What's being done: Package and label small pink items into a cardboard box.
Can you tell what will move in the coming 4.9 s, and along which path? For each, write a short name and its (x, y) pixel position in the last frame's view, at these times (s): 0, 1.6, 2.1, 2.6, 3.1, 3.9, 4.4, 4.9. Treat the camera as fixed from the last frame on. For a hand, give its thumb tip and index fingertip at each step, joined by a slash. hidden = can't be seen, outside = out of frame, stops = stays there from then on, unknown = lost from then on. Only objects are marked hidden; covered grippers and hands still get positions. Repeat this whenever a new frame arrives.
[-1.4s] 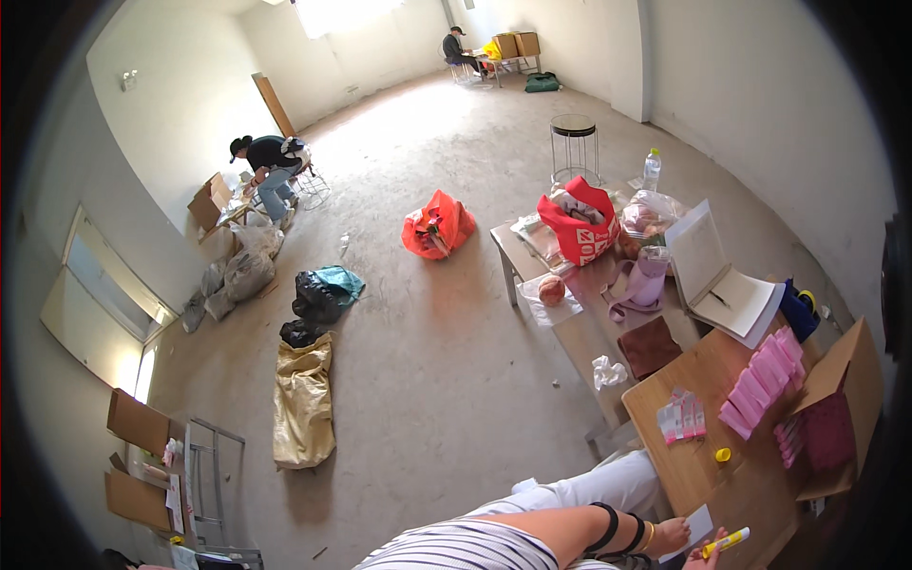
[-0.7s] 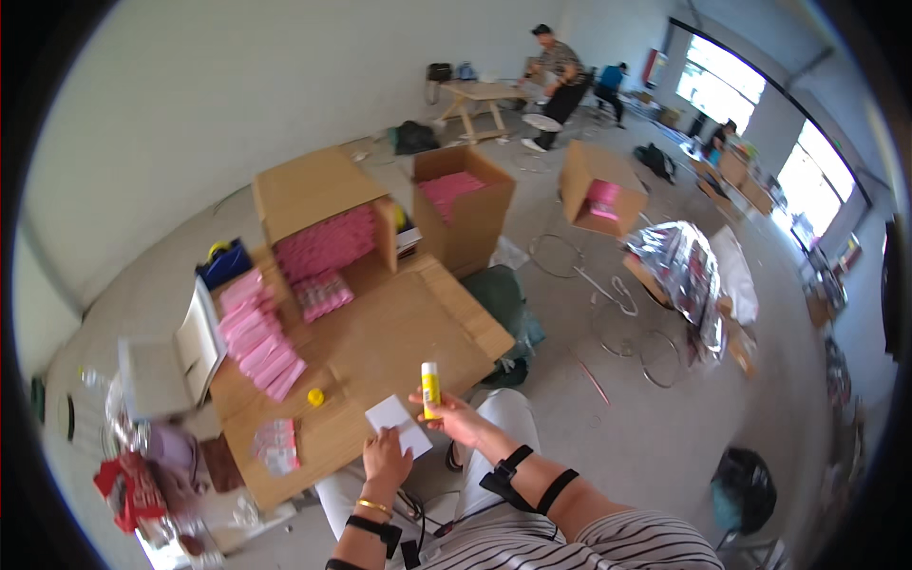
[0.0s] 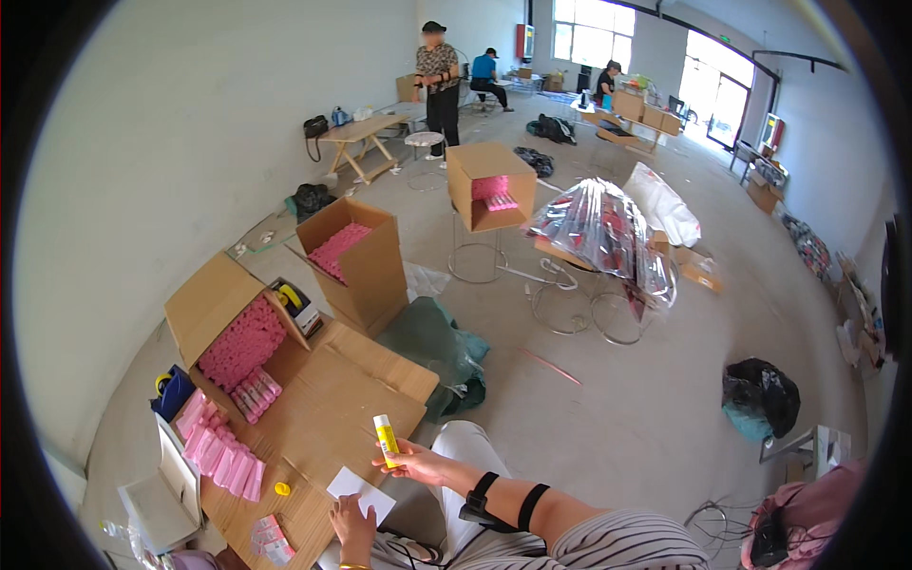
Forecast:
yellow glue stick: (386, 440) (294, 525) (286, 523) (273, 516) (285, 513) stops
left hand: (372, 509)/(360, 498) (326, 530)/(315, 521) (316, 525)/(309, 524) (296, 517)/(281, 518) (298, 518)/(283, 517) (318, 542)/(301, 539) (372, 527)/(358, 519) (369, 512)/(366, 509)
right hand: (387, 452)/(376, 443) (340, 510)/(341, 530) (331, 524)/(326, 522) (406, 473)/(407, 469) (396, 488)/(399, 480) (383, 492)/(391, 483) (389, 486)/(392, 489) (379, 489)/(387, 490)

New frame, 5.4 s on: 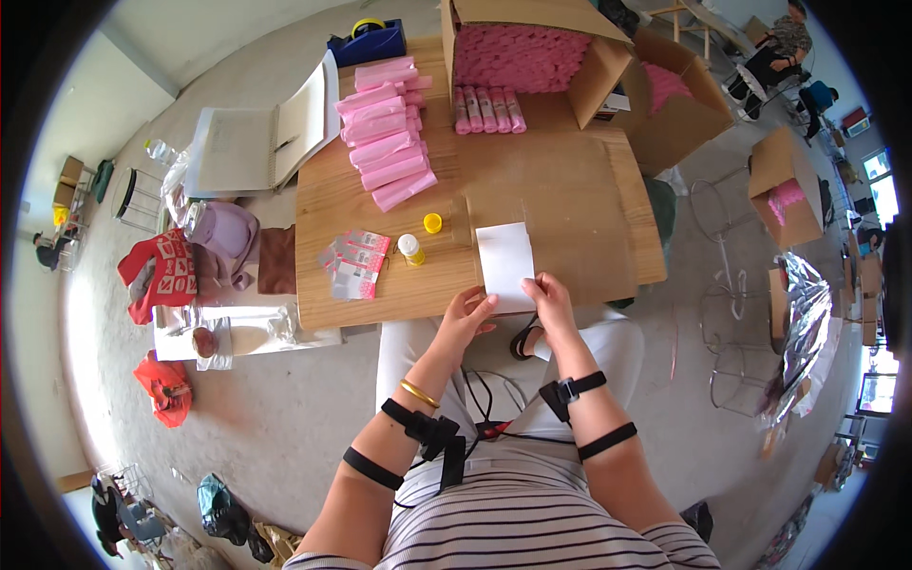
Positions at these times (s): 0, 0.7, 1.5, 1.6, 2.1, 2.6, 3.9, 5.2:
pink plastic bag roll: hidden (394, 174) (393, 169) (383, 165) (392, 209) (502, 347) (534, 329) (553, 361)
left hand: (491, 296)/(480, 291) (353, 266)/(347, 260) (380, 184)/(374, 169) (368, 177)/(362, 164) (340, 213)/(373, 198) (458, 353)/(479, 310) (512, 347)/(503, 310) (558, 372)/(545, 333)
right hand: (526, 279)/(522, 281) (535, 269)/(546, 270) (540, 273)/(543, 273) (535, 270)/(538, 270) (515, 259)/(521, 240) (538, 336)/(543, 309) (555, 318)/(559, 309) (581, 334)/(579, 319)

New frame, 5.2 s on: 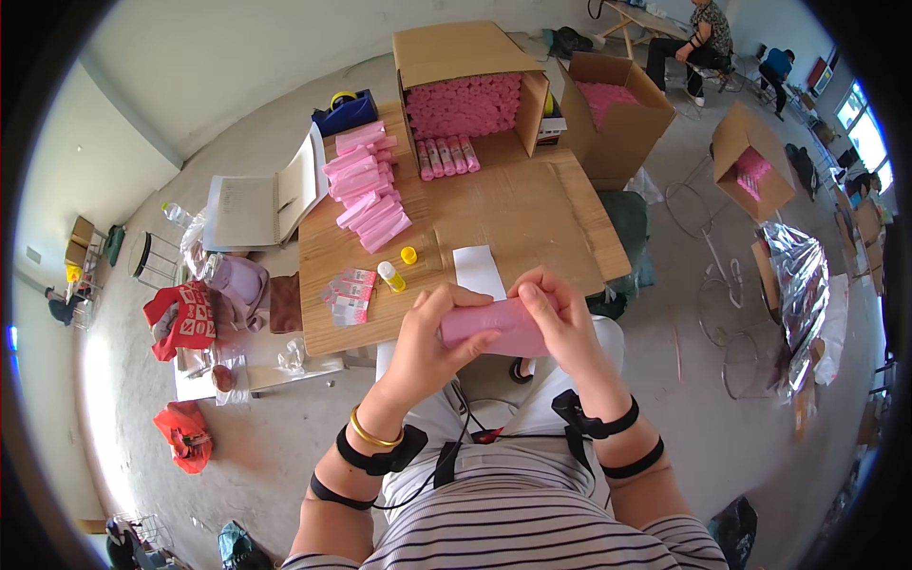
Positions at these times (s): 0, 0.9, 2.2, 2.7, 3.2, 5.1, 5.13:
white-backed paper label: (479, 272) (479, 272) (486, 271) (493, 292) (471, 293) (334, 343) (330, 349)
pink plastic bag roll: (493, 326) (487, 339) (511, 274) (515, 278) (502, 295) (361, 351) (356, 356)
left hand: (497, 334)/(481, 304) (471, 344)/(469, 334) (486, 283)/(479, 276) (492, 299)/(485, 280) (451, 298)/(464, 282) (341, 369)/(355, 347) (340, 371)/(354, 350)
right hand: (513, 302)/(515, 295) (521, 338)/(510, 335) (542, 275)/(527, 278) (549, 288)/(539, 274) (542, 305)/(526, 294) (406, 366)/(398, 335) (399, 374)/(392, 341)

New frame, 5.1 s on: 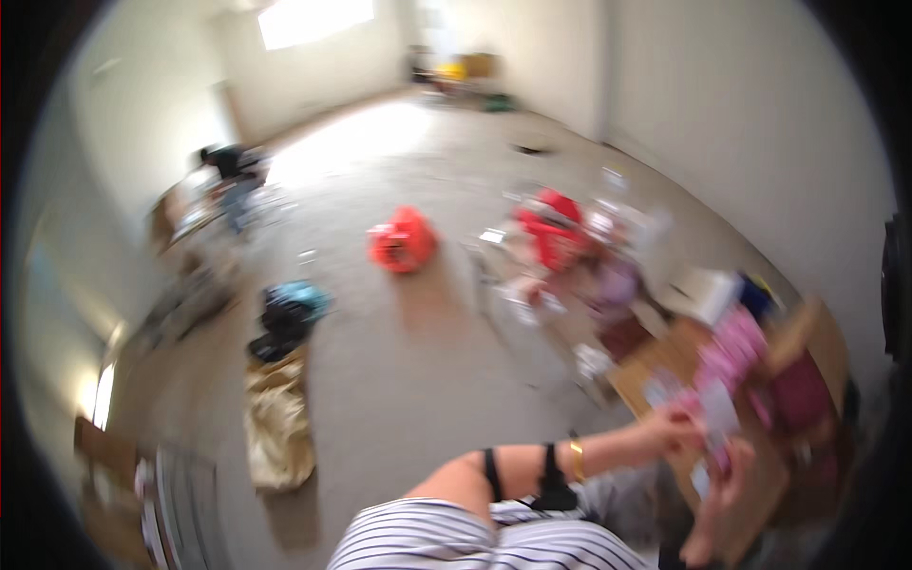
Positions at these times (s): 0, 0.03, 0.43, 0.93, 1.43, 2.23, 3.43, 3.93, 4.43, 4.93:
white-backed paper label: (717, 412) (712, 412) (722, 437) (724, 449) (726, 469) (732, 494) (723, 487) stops
pink plastic bag roll: (705, 427) (701, 427) (719, 444) (721, 454) (723, 474) (730, 495) (722, 488) stops
left hand: (699, 423)/(701, 422) (696, 423)/(699, 422) (714, 438)/(716, 437) (721, 464)/(722, 460) (715, 458)/(718, 447) (728, 480)/(727, 479) (719, 474)/(722, 475) stops
right hand: (711, 457)/(721, 442) (706, 457)/(717, 441) (727, 480)/(746, 455) (736, 476)/(730, 459) (731, 489)/(735, 479) (742, 508)/(738, 499) (732, 499)/(730, 495) stops

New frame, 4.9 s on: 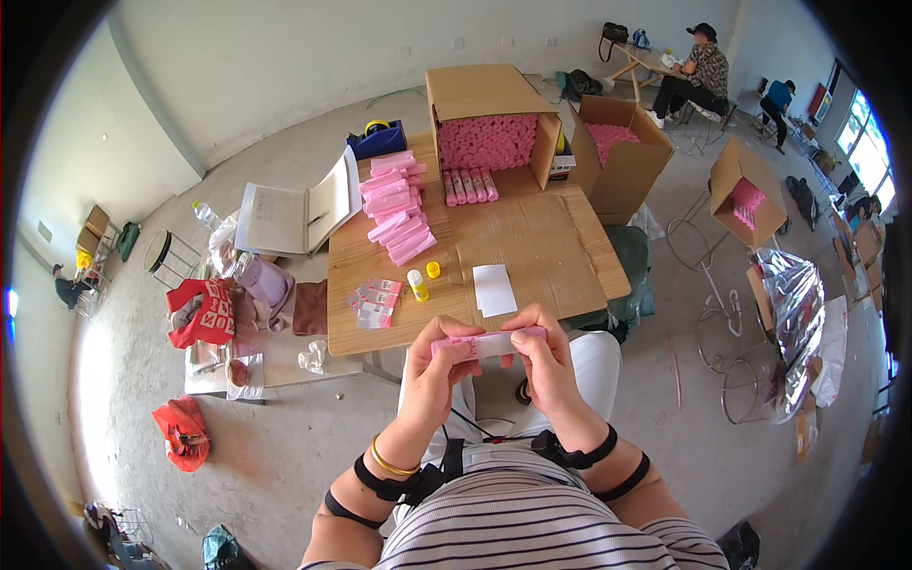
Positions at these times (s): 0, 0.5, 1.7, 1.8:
white-backed paper label: (489, 343) (485, 351) (482, 364) (482, 364)
pink plastic bag roll: (489, 343) (485, 351) (482, 364) (482, 364)
left hand: (464, 344)/(469, 334) (458, 347)/(465, 336) (444, 356)/(460, 364) (444, 356)/(460, 364)
right hand: (517, 334)/(509, 332) (513, 343)/(501, 336) (512, 368)/(499, 360) (510, 370)/(498, 362)

